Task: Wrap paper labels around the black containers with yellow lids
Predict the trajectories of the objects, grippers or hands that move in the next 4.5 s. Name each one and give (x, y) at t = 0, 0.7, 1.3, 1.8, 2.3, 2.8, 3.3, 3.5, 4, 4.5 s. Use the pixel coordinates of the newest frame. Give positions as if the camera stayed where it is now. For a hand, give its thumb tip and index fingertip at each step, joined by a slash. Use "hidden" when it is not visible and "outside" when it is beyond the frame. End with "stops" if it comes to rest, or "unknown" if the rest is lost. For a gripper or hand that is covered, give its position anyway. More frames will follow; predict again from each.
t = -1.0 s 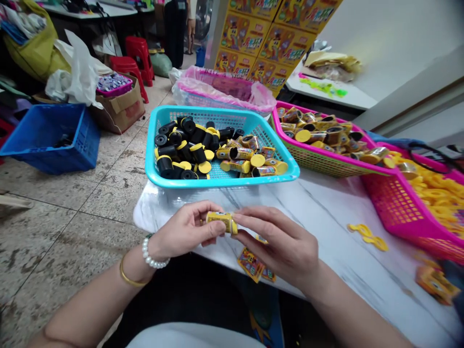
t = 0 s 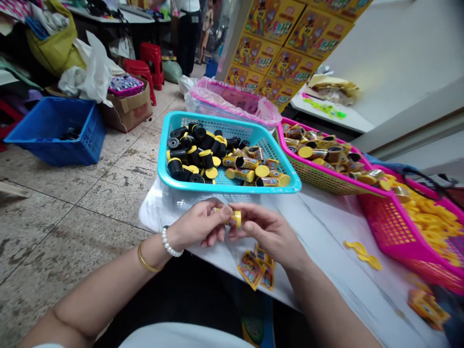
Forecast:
labeled black container with yellow lid: (231, 217) (227, 229) (269, 163) (269, 163) (269, 163) (269, 163) (269, 163) (269, 163) hidden hidden
black container with yellow lid: hidden hidden hidden hidden hidden hidden hidden hidden (205, 157) (281, 205)
yellow printed label: hidden hidden (254, 273) (250, 234) (240, 224) (226, 223) (200, 207) (199, 206) (200, 214) (208, 211)
left hand: (238, 209)/(229, 219) (238, 205)/(226, 224) (252, 263)/(250, 261) (245, 235)/(244, 241) (220, 226)/(221, 239) (223, 225)/(220, 222) (197, 205)/(183, 202) (197, 210)/(189, 206) (207, 213)/(208, 216) (208, 213)/(195, 206)
right hand: (237, 224)/(227, 210) (232, 240)/(225, 231) (303, 189)/(298, 175) (282, 239)/(267, 237) (245, 217)/(242, 237) (233, 223)/(232, 241) (210, 206)/(208, 219) (206, 204)/(206, 219) (201, 161)/(207, 151) (261, 196)/(257, 195)

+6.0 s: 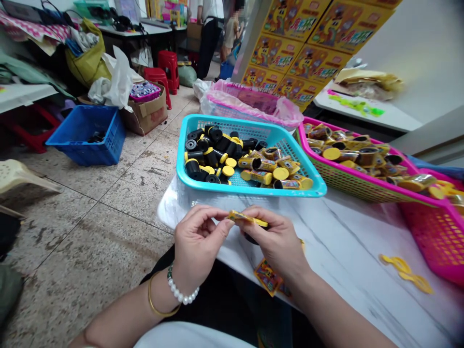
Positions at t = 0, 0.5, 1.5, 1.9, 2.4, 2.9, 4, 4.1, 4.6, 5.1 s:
black container with yellow lid: (252, 230) (250, 232) (257, 216) (258, 217) (252, 219) (244, 213) (243, 226) (243, 231) (273, 183) (254, 180)
yellow printed label: (238, 217) (234, 223) (238, 210) (240, 211) (231, 212) (240, 212) (240, 223) (240, 228) (268, 184) hidden
left hand: (230, 218)/(229, 215) (234, 226)/(233, 225) (243, 203)/(232, 207) (241, 200)/(232, 207) (249, 223)/(238, 210) (247, 207)/(242, 210) (248, 204)/(240, 224) (249, 205)/(243, 227) (252, 217)/(247, 218) (251, 217)/(247, 221)
right hand: (237, 219)/(237, 224) (232, 225)/(228, 223) (252, 219)/(255, 209) (252, 220)/(255, 210) (250, 226)/(247, 203) (251, 221)/(247, 209) (249, 234)/(246, 222) (250, 236)/(251, 226) (283, 182)/(276, 178) (225, 168)/(235, 169)

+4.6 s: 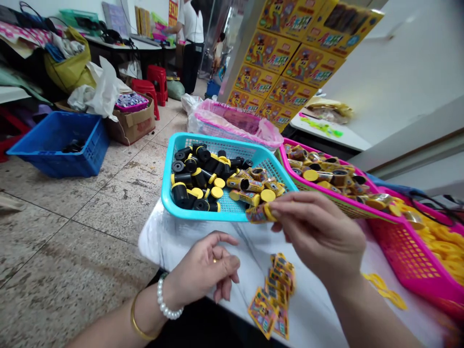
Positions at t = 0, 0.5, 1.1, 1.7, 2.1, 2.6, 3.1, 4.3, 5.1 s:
black container with yellow lid: (261, 213) (242, 205) (227, 198) stops
black container with yellow lid: hidden (216, 200) (238, 270) (235, 266) (233, 259) (231, 265) stops
yellow printed label: hidden hidden hidden (266, 315) (266, 315) (274, 324) (250, 311) (229, 314) (222, 306)
left hand: (243, 253)/(236, 246) (241, 253)/(237, 251) (234, 265)/(222, 252) (246, 274)/(245, 263) (240, 265)/(240, 252) (241, 283)/(240, 275) (245, 307)/(232, 294) (216, 302)/(218, 298) (216, 302)/(208, 300)
right hand: (271, 213)/(265, 209) (213, 189)/(223, 190) (246, 287)/(242, 264) (288, 267)/(283, 265) (277, 299)/(272, 292) (276, 299)/(268, 301) (253, 309)/(249, 325) (234, 302)/(235, 338) (225, 303)/(226, 335)

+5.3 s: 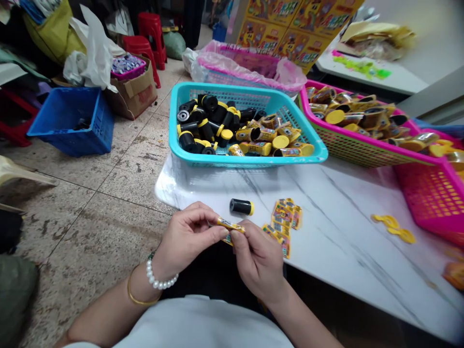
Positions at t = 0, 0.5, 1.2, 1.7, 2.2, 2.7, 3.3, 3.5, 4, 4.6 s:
black container with yellow lid: (241, 207) (242, 206) (284, 180) (277, 191) (283, 188) (265, 192) (255, 193) (256, 192) (251, 192) (259, 194)
yellow printed label: (230, 228) (220, 206) (253, 176) (268, 181) (270, 180) (255, 183) (261, 188) (262, 187) (256, 186) (262, 188)
left hand: (228, 229)/(223, 226) (216, 207)/(215, 211) (262, 174)/(244, 178) (272, 177)/(253, 183) (266, 178)/(255, 184) (284, 199)/(265, 192) (272, 200)/(267, 185) (269, 193)/(262, 182) (266, 188)/(253, 193) (265, 185)/(256, 195)
right hand: (235, 230)/(236, 249) (235, 218)/(234, 202) (294, 183)/(280, 168) (282, 192)/(285, 182) (281, 191)/(288, 180) (273, 197)/(273, 177) (267, 199)/(266, 185) (269, 198)/(272, 185) (271, 197)/(258, 178) (275, 197)/(272, 189)

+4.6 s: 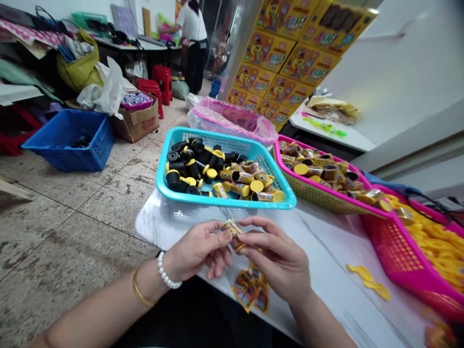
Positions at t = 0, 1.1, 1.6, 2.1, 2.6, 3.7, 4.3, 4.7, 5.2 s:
black container with yellow lid: hidden (237, 188) (271, 232) (242, 229) (250, 234) (250, 234) (242, 243) (238, 242) (239, 239)
yellow printed label: hidden (243, 287) (253, 293) (250, 291) (234, 254) (208, 259) (216, 234) (217, 234) (218, 231)
left hand: (236, 230)/(232, 236) (231, 238)/(228, 239) (250, 282)/(250, 280) (246, 275)/(241, 279) (223, 246)/(223, 252) (208, 246)/(204, 253) (219, 226)/(209, 228) (222, 225)/(212, 229) (222, 223)/(213, 228)
right hand: (246, 242)/(242, 235) (235, 198)/(233, 188) (269, 237)/(269, 224) (241, 229)/(237, 217) (234, 253)/(233, 271) (232, 250)/(230, 246) (243, 251)/(237, 229) (233, 246)/(227, 224) (232, 244)/(226, 220)

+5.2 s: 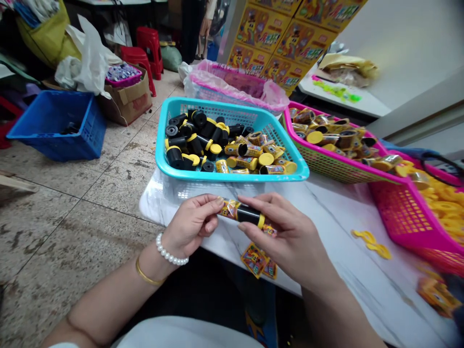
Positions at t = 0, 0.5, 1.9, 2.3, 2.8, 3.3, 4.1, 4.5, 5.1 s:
black container with yellow lid: (250, 216) (289, 205) (264, 192) (273, 202) (265, 206) (267, 193) (269, 197) (257, 134) hidden
yellow printed label: (229, 209) (261, 198) (261, 191) (268, 202) (263, 205) (263, 193) (264, 196) (255, 135) hidden
black container with yellow lid: hidden hidden hidden hidden hidden hidden hidden (245, 167) (263, 154)
left hand: (232, 200)/(221, 206) (257, 191)/(240, 188) (287, 193)/(269, 201) (280, 189)/(273, 203) (274, 185)/(273, 203) (283, 193)/(269, 198) (262, 175)/(272, 208) (272, 173)/(273, 195) (278, 208)/(274, 206)
right hand: (243, 221)/(235, 198) (266, 211)/(268, 195) (269, 202)/(270, 191) (286, 214)/(279, 192) (275, 213)/(271, 206) (276, 200)/(276, 192) (289, 196)/(281, 188) (271, 137)/(257, 140) (259, 166)/(262, 146)

